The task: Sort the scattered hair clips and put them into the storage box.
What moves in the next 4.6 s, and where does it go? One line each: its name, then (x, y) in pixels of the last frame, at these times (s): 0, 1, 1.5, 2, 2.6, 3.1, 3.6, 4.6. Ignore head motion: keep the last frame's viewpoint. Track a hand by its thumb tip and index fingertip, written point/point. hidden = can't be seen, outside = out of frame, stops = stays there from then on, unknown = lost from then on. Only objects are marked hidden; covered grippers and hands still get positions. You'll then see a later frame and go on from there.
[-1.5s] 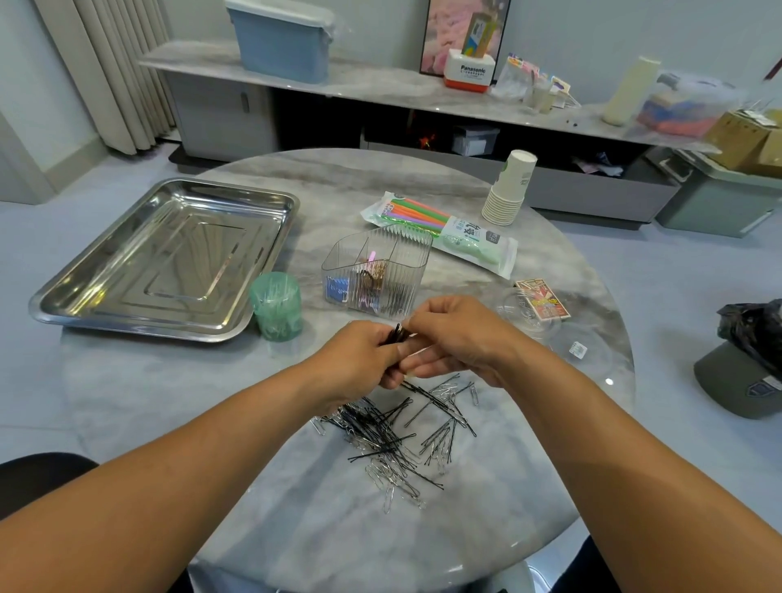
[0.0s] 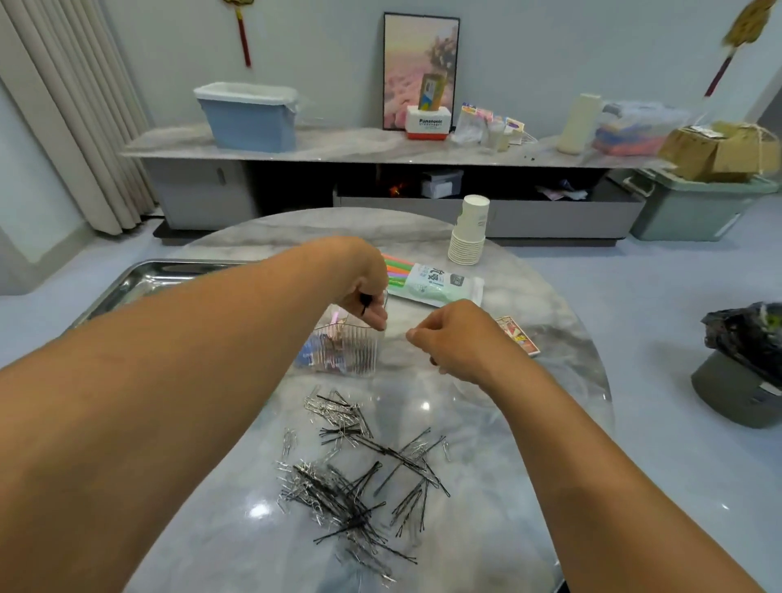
bunch of black bobby pins: (332, 498) (332, 498) (372, 451) (365, 449) (386, 416) (348, 400) (340, 403) (379, 396)
left hand: (377, 292)/(379, 306) (363, 456)/(356, 409) (348, 452)/(344, 441) (359, 461)/(355, 444) (335, 409)/(349, 369) (363, 375)/(386, 390) (357, 395)/(381, 401) (371, 403)/(392, 407)
right hand: (407, 330)/(415, 347) (403, 507)/(396, 426) (423, 452)/(413, 444) (390, 440)/(391, 437) (409, 422)/(405, 426) (356, 421)/(356, 420) (361, 405)/(359, 410) (378, 380)/(382, 379)

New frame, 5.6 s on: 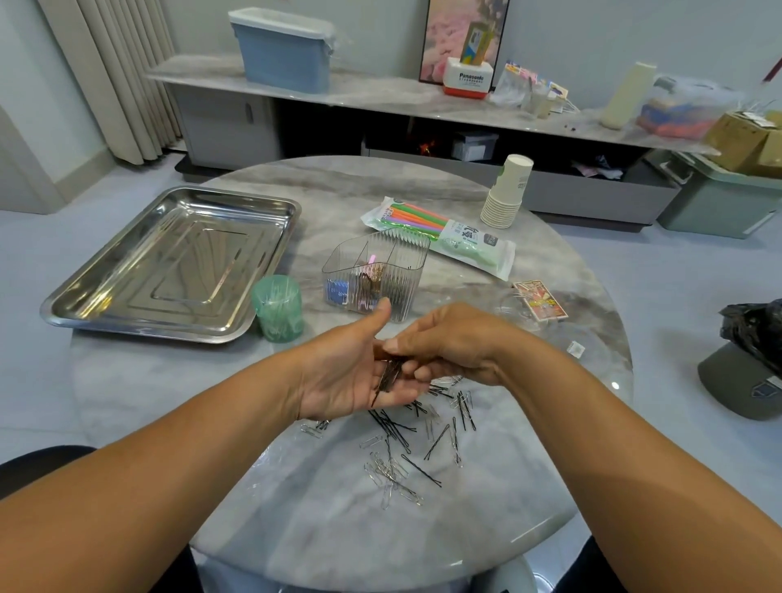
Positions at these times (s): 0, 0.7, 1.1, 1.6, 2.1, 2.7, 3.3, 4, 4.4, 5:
bunch of black bobby pins: (390, 373) (349, 332) (343, 331) (384, 354) (377, 352) (369, 345) (370, 337) (372, 323) (368, 309) (401, 247)
left hand: (391, 299)/(426, 360) (345, 286)/(379, 312) (337, 286)/(372, 312) (367, 298)/(409, 342) (365, 295)/(406, 337) (356, 284)/(402, 328) (361, 273)/(406, 324) (374, 285)/(408, 298) (386, 284)/(401, 284) (410, 236)/(406, 244)
right hand: (386, 348)/(391, 356) (413, 383)/(414, 374) (423, 382)/(421, 377) (393, 356)/(398, 350) (410, 303)/(413, 312) (353, 399)/(349, 303) (352, 377)/(356, 292) (403, 277)/(385, 289) (442, 272)/(425, 270) (453, 279)/(456, 290)

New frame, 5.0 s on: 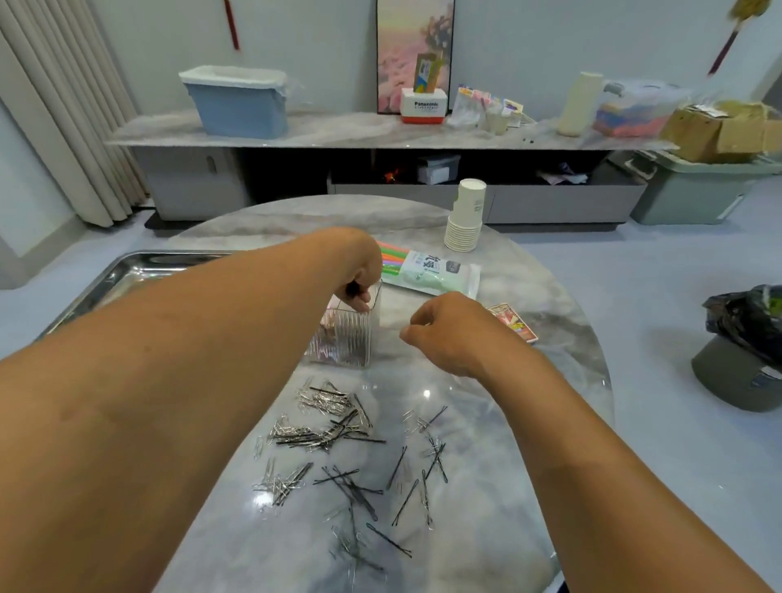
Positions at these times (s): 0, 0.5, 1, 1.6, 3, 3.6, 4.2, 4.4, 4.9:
clear ribbed storage box: (346, 328) (361, 348) (349, 353) stops
bunch of black bobby pins: hidden hidden hidden hidden hidden (321, 431) (325, 461) (310, 462) (330, 448)
left hand: (362, 280)/(362, 287) (384, 335)/(391, 325) (301, 444)/(297, 422) (305, 495)/(292, 482) (314, 453)/(311, 459) (340, 440)/(343, 427) (345, 423)/(361, 434) (337, 428)/(336, 433) (342, 471)/(343, 455)
right hand: (402, 326)/(410, 334) (456, 401)/(430, 388) (462, 430)/(449, 422) (463, 468)/(472, 479) (435, 467)/(438, 457) (436, 441)/(427, 438) (342, 425)/(342, 437) (423, 482)/(426, 452) (433, 489)/(427, 472)

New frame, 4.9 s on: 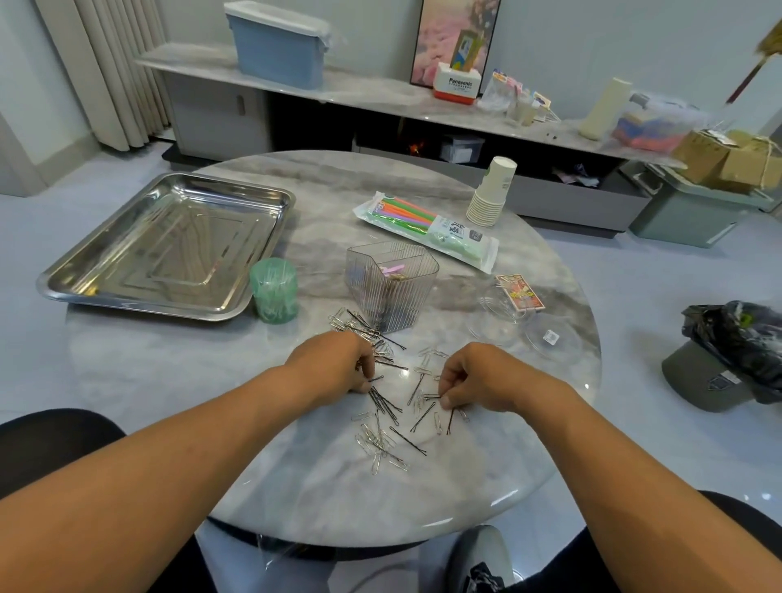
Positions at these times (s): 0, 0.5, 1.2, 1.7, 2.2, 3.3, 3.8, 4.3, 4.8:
bunch of black bobby pins: (360, 364) (359, 361) (358, 355) (342, 341) (316, 328) (350, 343) (389, 240) hidden hidden
left hand: (369, 385)/(371, 372) (365, 362)/(363, 369) (367, 328)/(376, 343) (347, 308)/(354, 332) (312, 295)/(341, 310) (345, 288)/(376, 332) (409, 226)/(421, 237) (417, 259)/(407, 266) (399, 254)/(400, 254)
right hand: (447, 408)/(443, 395) (452, 393)/(454, 398) (390, 340)/(394, 334) (379, 334)/(382, 332) (392, 362)/(384, 358) (363, 294)/(350, 310) (459, 241)/(448, 240) (459, 289)/(461, 298) (421, 373)/(414, 362)

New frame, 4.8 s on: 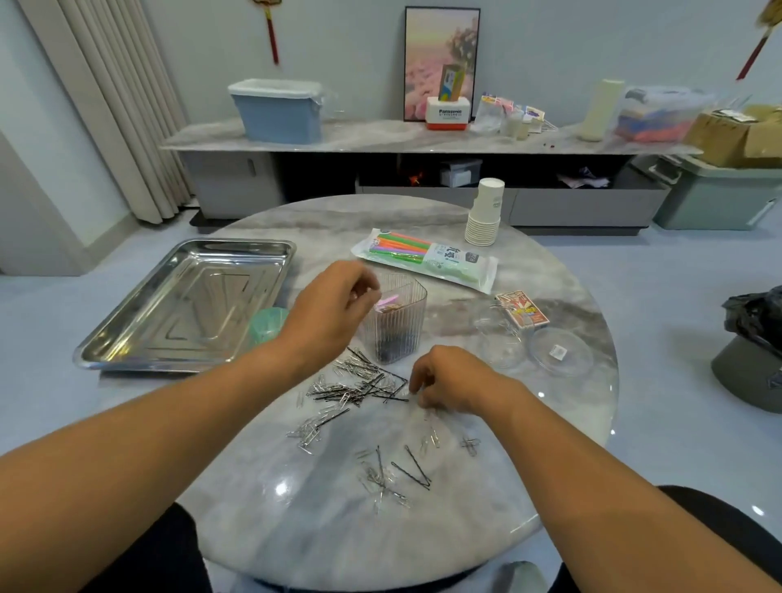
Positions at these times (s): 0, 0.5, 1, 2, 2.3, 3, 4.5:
black bobby pin: hidden hidden hidden hidden hidden (323, 378) (381, 290)
left hand: (377, 292)/(377, 291) (360, 398)/(367, 360) (324, 408)/(329, 398) (313, 412)/(309, 412) (323, 390)/(320, 390) (327, 379)/(331, 366) (329, 336)/(328, 317)
right hand: (421, 404)/(413, 393) (402, 358)/(404, 361) (394, 392)/(391, 389) (422, 393)/(414, 386) (405, 386)/(414, 380) (379, 371)/(380, 376) (383, 288)/(388, 286)

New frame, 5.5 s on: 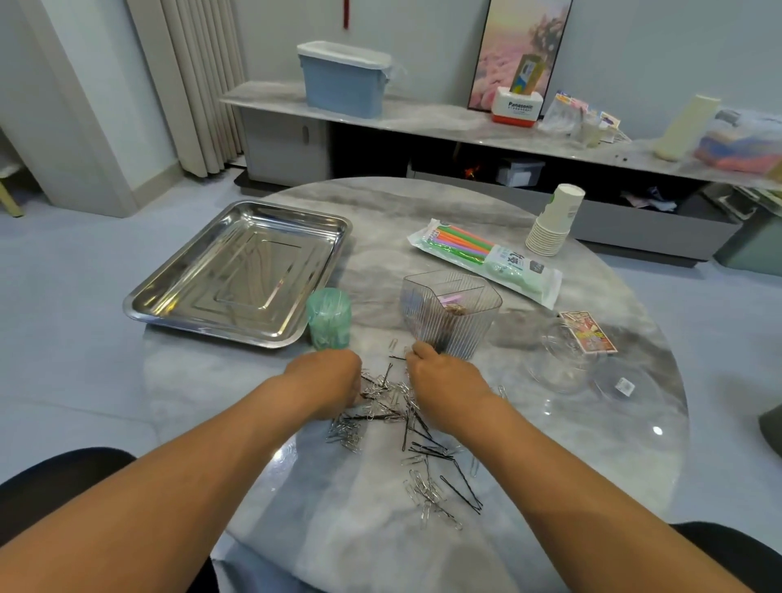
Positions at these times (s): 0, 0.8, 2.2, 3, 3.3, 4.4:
black bobby pin: hidden hidden hidden (384, 345) (401, 336) hidden
black bobby pin: hidden (409, 381) (418, 370) (418, 380) (420, 337) hidden
left hand: (357, 400)/(350, 394) (357, 411)/(359, 380) (354, 413)/(354, 395) (390, 359)/(389, 363) (403, 358)/(409, 352) (380, 408)/(392, 378)
right hand: (430, 381)/(415, 355) (445, 390)/(417, 392) (427, 382)/(434, 381) (426, 390)/(441, 394) (414, 345)/(421, 350) (460, 293)/(452, 284)

